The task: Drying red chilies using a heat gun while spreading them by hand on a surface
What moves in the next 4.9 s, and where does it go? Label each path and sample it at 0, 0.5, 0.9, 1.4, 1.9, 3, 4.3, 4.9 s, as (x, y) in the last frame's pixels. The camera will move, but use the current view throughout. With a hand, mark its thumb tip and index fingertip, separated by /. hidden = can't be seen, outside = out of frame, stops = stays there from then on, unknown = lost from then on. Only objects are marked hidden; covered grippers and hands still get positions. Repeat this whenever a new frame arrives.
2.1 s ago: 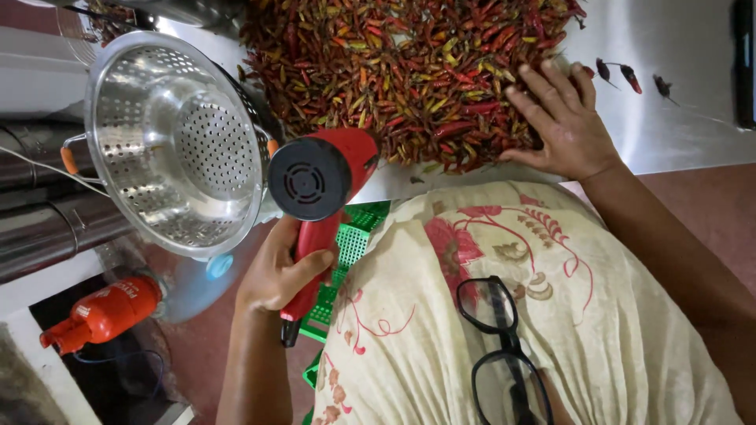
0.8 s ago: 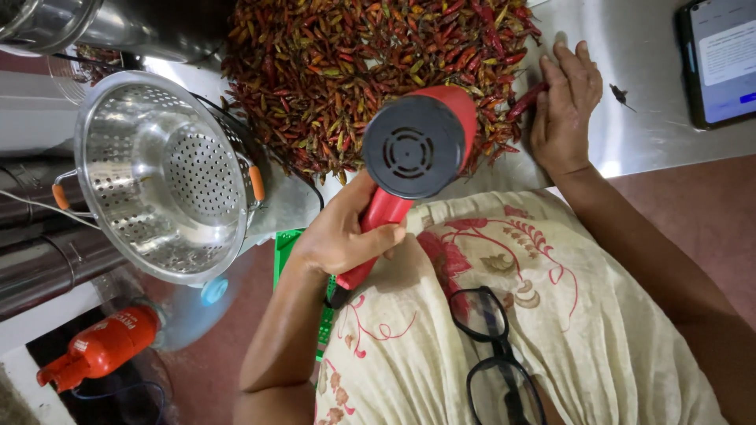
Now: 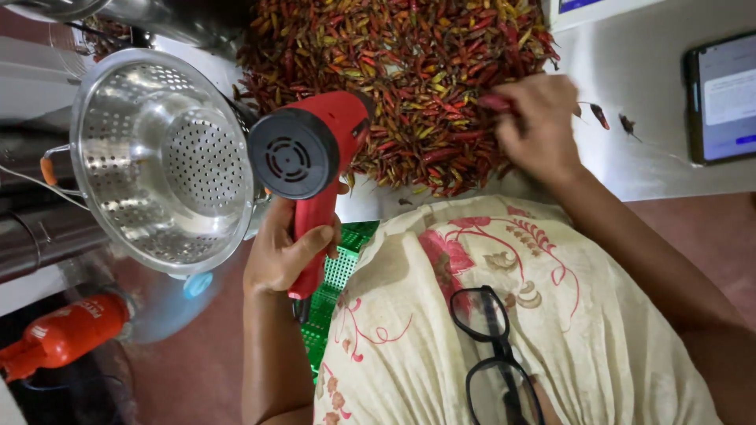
red heat gun: (312, 156) (315, 145) (360, 128) (313, 138) (311, 85) (316, 99) (319, 151) (278, 169)
pile of red chilies: (399, 85) (395, 63) (393, 53) (397, 47) (419, 78) (419, 78) (387, 82) (357, 84)
left hand: (329, 228)/(333, 192) (341, 223)/(344, 191) (368, 208)/(367, 189) (337, 215)/(347, 186) (340, 176)/(344, 140) (350, 175)/(345, 133) (345, 225)/(347, 191) (306, 241)/(312, 203)
right hand: (507, 115)/(498, 94) (440, 126)/(424, 94) (480, 89)/(504, 34) (475, 67)/(451, 51) (544, 127)/(545, 105) (547, 121)/(547, 105) (470, 118)/(475, 70) (454, 113)/(463, 55)

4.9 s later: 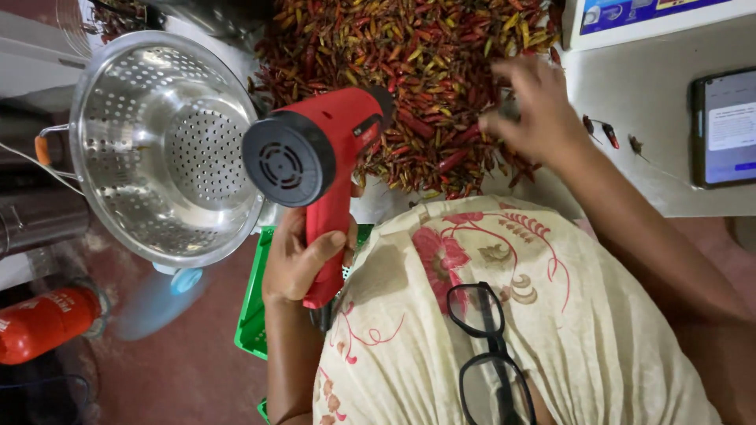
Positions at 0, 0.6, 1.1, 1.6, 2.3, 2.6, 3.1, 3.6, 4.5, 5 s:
red heat gun: (319, 159) (298, 172) (316, 155) (290, 151) (292, 115) (327, 46) (373, 21) (321, 51) (393, 71) (336, 90)
pile of red chilies: (404, 80) (391, 73) (396, 66) (400, 60) (408, 58) (458, 44) (458, 44) (458, 44) (441, 35) (414, 34)
left hand: (344, 234)/(347, 196) (325, 242)/(329, 196) (336, 229)/(349, 191) (314, 233)/(331, 188) (324, 205)/(338, 168) (353, 152)/(357, 101) (390, 127)/(395, 75) (346, 146)/(351, 104) (399, 172)/(401, 120) (360, 186)/(361, 144)
right hand: (481, 120)/(493, 64) (424, 134)/(425, 69) unknown

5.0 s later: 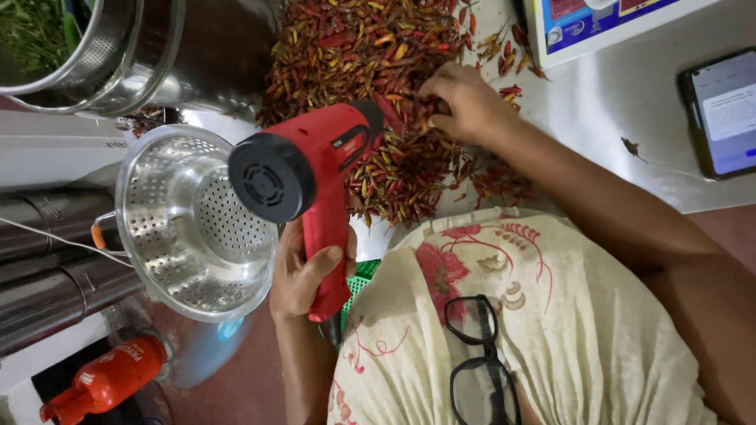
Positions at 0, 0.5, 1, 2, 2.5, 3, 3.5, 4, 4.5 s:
red heat gun: (307, 169) (293, 156) (311, 173) (313, 143) (316, 114) (299, 50) outside (417, 44) (306, 125)
pile of red chilies: (376, 97) (383, 104) (381, 103) (403, 101) stops
left hand: (340, 249)/(340, 207) (333, 234)/(339, 192) (336, 258)/(344, 219) (349, 238)/(347, 169) (353, 212)/(347, 151) (353, 122)/(326, 84) (351, 26)/outside (428, 120)/(422, 82) (350, 196)/(335, 148)
right hand: (435, 119)/(425, 89) (476, 112)/(473, 86) (457, 142)/(456, 78) (511, 147)/(517, 118) (520, 140)/(529, 111) (526, 134)/(533, 108) (530, 134)/(537, 110) (526, 133)/(533, 110) (524, 132)/(530, 109)

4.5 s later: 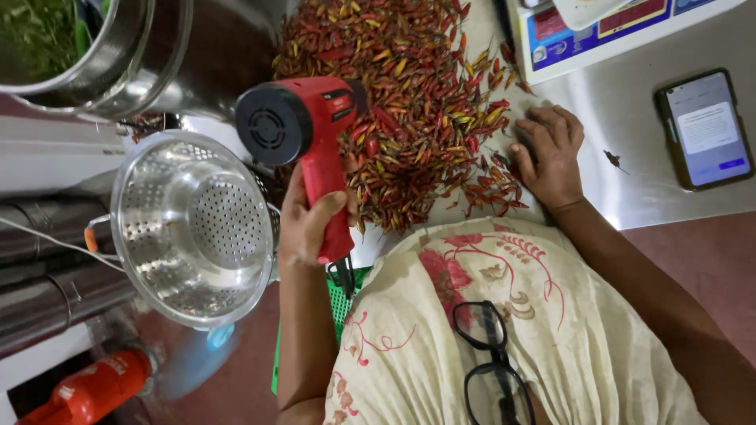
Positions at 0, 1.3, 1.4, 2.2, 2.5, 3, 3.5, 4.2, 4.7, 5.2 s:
red heat gun: (305, 130) (273, 215) (276, 214) (257, 219) (254, 220) (264, 230) (256, 215) (248, 223) (264, 223) (247, 234)
pile of red chilies: (392, 112) (332, 114) (335, 108) (339, 124) (339, 130) (374, 119) (351, 125) (319, 131) (303, 132) (327, 149)
left hand: (346, 197)/(332, 153) (305, 275)/(306, 258) (308, 281)/(307, 271) (291, 279)/(293, 275) (288, 281)/(291, 270) (294, 289)/(297, 286) (288, 276)/(291, 266) (279, 276)/(287, 273) (293, 279)/(300, 274) (283, 287)/(291, 281)
right hand: (511, 144)/(517, 122) (373, 92)/(353, 69) (362, 51)/(345, 29) (339, 95)/(334, 71) (357, 37)/(345, 21) outside outside (314, 111)/(326, 104) outside (321, 103)/(331, 96)

